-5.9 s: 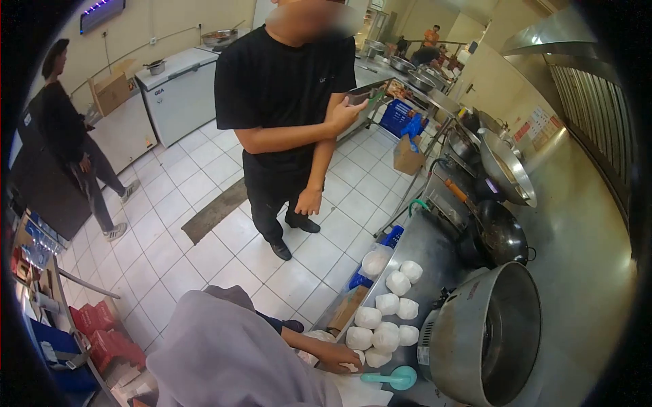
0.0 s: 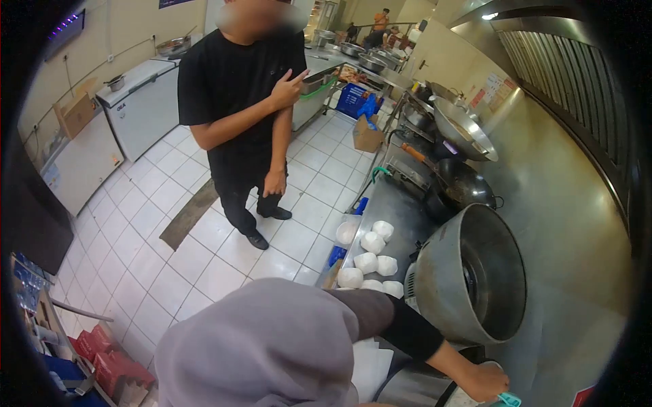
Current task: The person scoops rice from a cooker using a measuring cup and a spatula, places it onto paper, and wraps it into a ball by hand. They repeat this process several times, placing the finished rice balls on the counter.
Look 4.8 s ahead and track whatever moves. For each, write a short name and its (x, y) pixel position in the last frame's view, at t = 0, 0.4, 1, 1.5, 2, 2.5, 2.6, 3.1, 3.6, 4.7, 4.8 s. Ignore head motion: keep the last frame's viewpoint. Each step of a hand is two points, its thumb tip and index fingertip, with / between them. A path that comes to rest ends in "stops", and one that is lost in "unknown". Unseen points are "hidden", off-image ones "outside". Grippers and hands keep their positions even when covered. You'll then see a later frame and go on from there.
teal measuring scoop: hidden hidden (468, 403) outside outside (492, 400) (492, 398) (482, 406) outside (507, 398) (508, 399)
portion of white rice: hidden hidden hidden hidden hidden outside outside hidden hidden (515, 404) (516, 404)

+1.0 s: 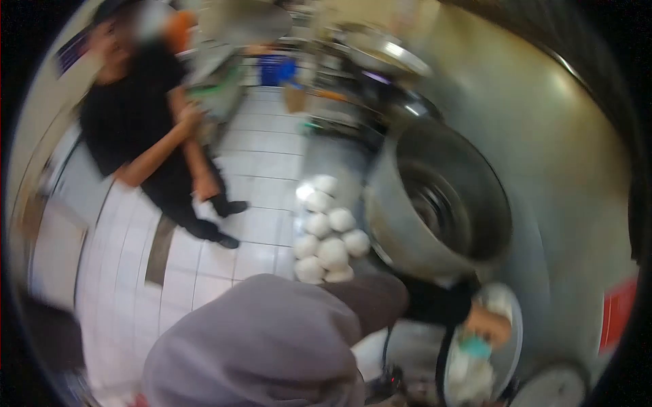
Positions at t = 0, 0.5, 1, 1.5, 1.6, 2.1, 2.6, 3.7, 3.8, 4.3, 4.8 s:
teal measuring scoop: (475, 347) (471, 359) (485, 359) (502, 338) (501, 335) (496, 342) (484, 354) (519, 333) (519, 334) (519, 333) outside
white slotted rice spatula: hidden (477, 383) (492, 370) (521, 380) (519, 381) (485, 367) (478, 379) (518, 357) (518, 356) (504, 369) (522, 354)
portion of white rice: hidden hidden hidden (512, 349) (508, 348) hidden hidden (530, 338) (531, 337) (529, 337) outside
left hand: (482, 347)/(486, 343) (471, 349)/(465, 352) (482, 356)/(477, 357) (498, 330)/(490, 332) (495, 330)/(491, 325) (483, 333)/(499, 323) (473, 350)/(468, 354) (497, 355)/(490, 349) (498, 356)/(491, 351) (505, 356)/(506, 358) (265, 396)/(283, 377)
right hand: (485, 405)/outside (480, 391)/(479, 397) (480, 393)/(481, 393) (508, 406)/outside (506, 406)/outside (488, 383)/(489, 384) (484, 387)/(484, 389) (505, 375)/(486, 383) (505, 377)/(485, 383) (484, 403)/(477, 398) (505, 376)/(505, 382)

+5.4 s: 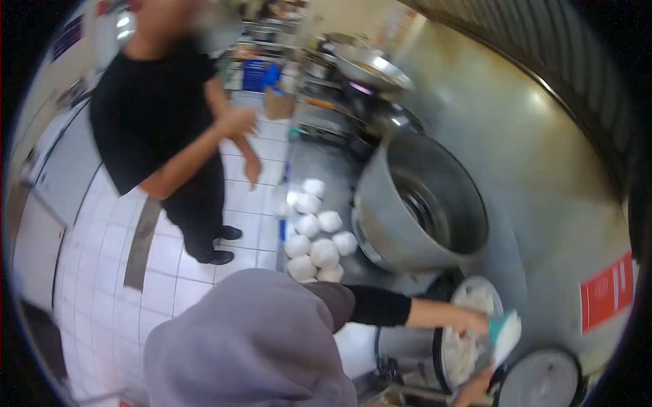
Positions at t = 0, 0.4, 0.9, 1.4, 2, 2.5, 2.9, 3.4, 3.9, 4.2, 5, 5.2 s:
teal measuring scoop: (497, 328) (487, 320) (477, 311) (378, 297) (324, 350) (334, 343) (344, 339) (360, 288) stops
white slotted rice spatula: (506, 342) (490, 362) (497, 343) (470, 366) stops
white wrapping paper sheet: (356, 348) (356, 348) (356, 348) (356, 348) (356, 348) (356, 348) (339, 352) (332, 353) (326, 356) (327, 351) (326, 349) (336, 348)
portion of white rice: (510, 328) (506, 322) (499, 314) (405, 305) (374, 327) (352, 340) (337, 349) stops
left hand: (450, 311)/(451, 309) (483, 325)/(479, 329) (475, 311)/(470, 319) (366, 302)/(366, 314) (307, 351)/(325, 347) (317, 347)/(333, 342) (321, 343)/(335, 333) (341, 323)/(353, 304) (313, 331)/(318, 334) (310, 342)/(317, 336) (316, 327)/(313, 326) (320, 325)/(322, 320)
right hand: (493, 361)/(489, 358) (481, 382)/(469, 391) (488, 360)/(477, 372) (476, 374)/(486, 375) (354, 388)/(356, 385) (307, 377)/(314, 371) (309, 377)/(315, 372) (339, 368)/(341, 367) (328, 380)/(341, 374) (334, 380)/(335, 379) stops

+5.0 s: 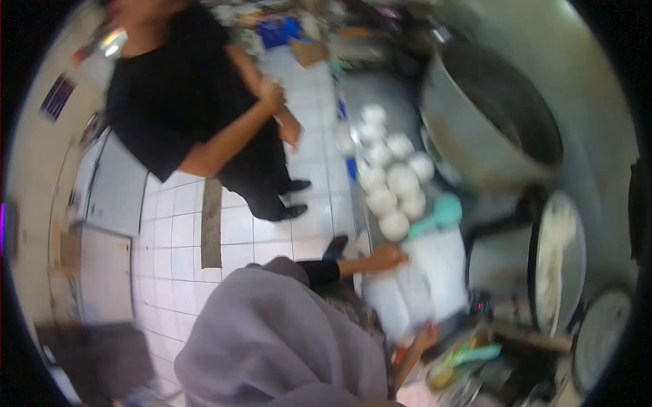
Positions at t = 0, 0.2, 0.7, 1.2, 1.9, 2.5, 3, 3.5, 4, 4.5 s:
white slotted rice spatula: (556, 301) (556, 301) (556, 301) (556, 301) (556, 301) (556, 301) (556, 301) (556, 301) (556, 301) (568, 273)
white wrapping paper sheet: (418, 287) (424, 286) (423, 284) (416, 297) (418, 290) (421, 289) (434, 267) (384, 176) (371, 152) (374, 153)
portion of white rice: (428, 286) (428, 286) hidden hidden (418, 290) (421, 289) (434, 267) (384, 176) (371, 152) (374, 153)
left hand: (405, 264)/(401, 263) (409, 261)/(411, 256) (403, 302)/(420, 301) (401, 299)/(418, 300) (402, 279)/(409, 271) (403, 283)/(414, 275) (419, 274)/(435, 254) (387, 184)/(389, 178) (379, 159)/(358, 150) (435, 227)/(438, 209)
right hand: (427, 322)/(425, 322) (426, 318)/(429, 323) (443, 280)/(452, 275) (425, 307)/(425, 295) (419, 311)/(427, 307) (421, 305)/(431, 299) (423, 262)/(445, 267) (389, 186)/(404, 180) (521, 255)/(529, 247) (567, 290)/(563, 303)

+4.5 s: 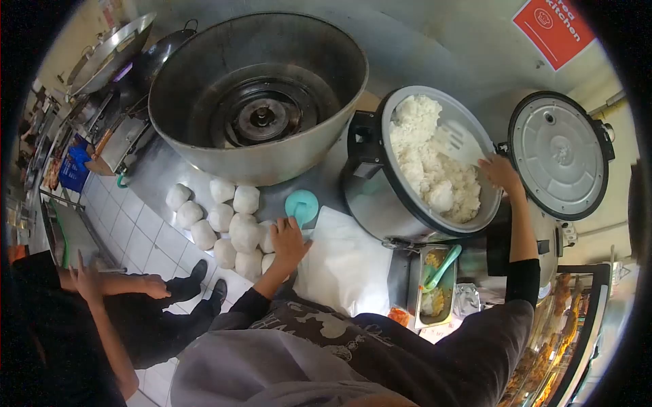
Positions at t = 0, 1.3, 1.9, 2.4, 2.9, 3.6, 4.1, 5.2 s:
teal measuring scoop: (301, 208) (432, 159) (426, 158) (456, 140) (450, 133) (477, 150) (451, 147) (420, 155)
white slotted rice spatula: (464, 144) (465, 154) (471, 187) (514, 148) (478, 155) (490, 159) (478, 140) hidden
portion of white rice: hidden hidden hidden (473, 130) (465, 120) (501, 137) (466, 134) (443, 139)
left hand: (303, 235)/(289, 221) (413, 166)/(410, 162) (418, 167)/(418, 170) (462, 156)/(461, 157) (459, 156)/(460, 161) (472, 164)/(469, 170) (448, 165)/(444, 170) (405, 183)/(410, 193)
right hand: (476, 162)/(481, 172) (481, 151)/(486, 150) (476, 187)/(482, 191) (519, 183)/(519, 189) (487, 189)/(477, 197) (488, 168)/(485, 182) (495, 177)/(489, 184) (492, 199)/(506, 195)

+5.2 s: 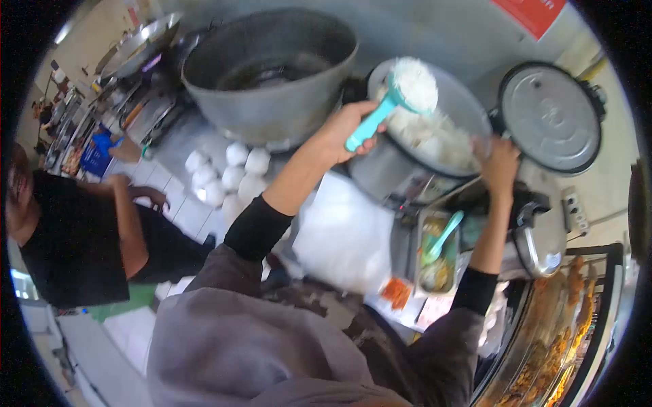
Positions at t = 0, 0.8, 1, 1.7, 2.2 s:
teal measuring scoop: (397, 99) (347, 250) (329, 208) (310, 192) (310, 192)
portion of white rice: (415, 83) (360, 224) (349, 249) stops
left hand: (377, 107)/(383, 117) (329, 267)/(341, 254) (319, 235)/(314, 217) (331, 274)/(327, 272) (329, 258)/(325, 257)
right hand: (475, 141)/(492, 142) (374, 270)/(376, 266) (360, 294)/(361, 284) (363, 281)/(364, 280) (375, 275)/(373, 273)

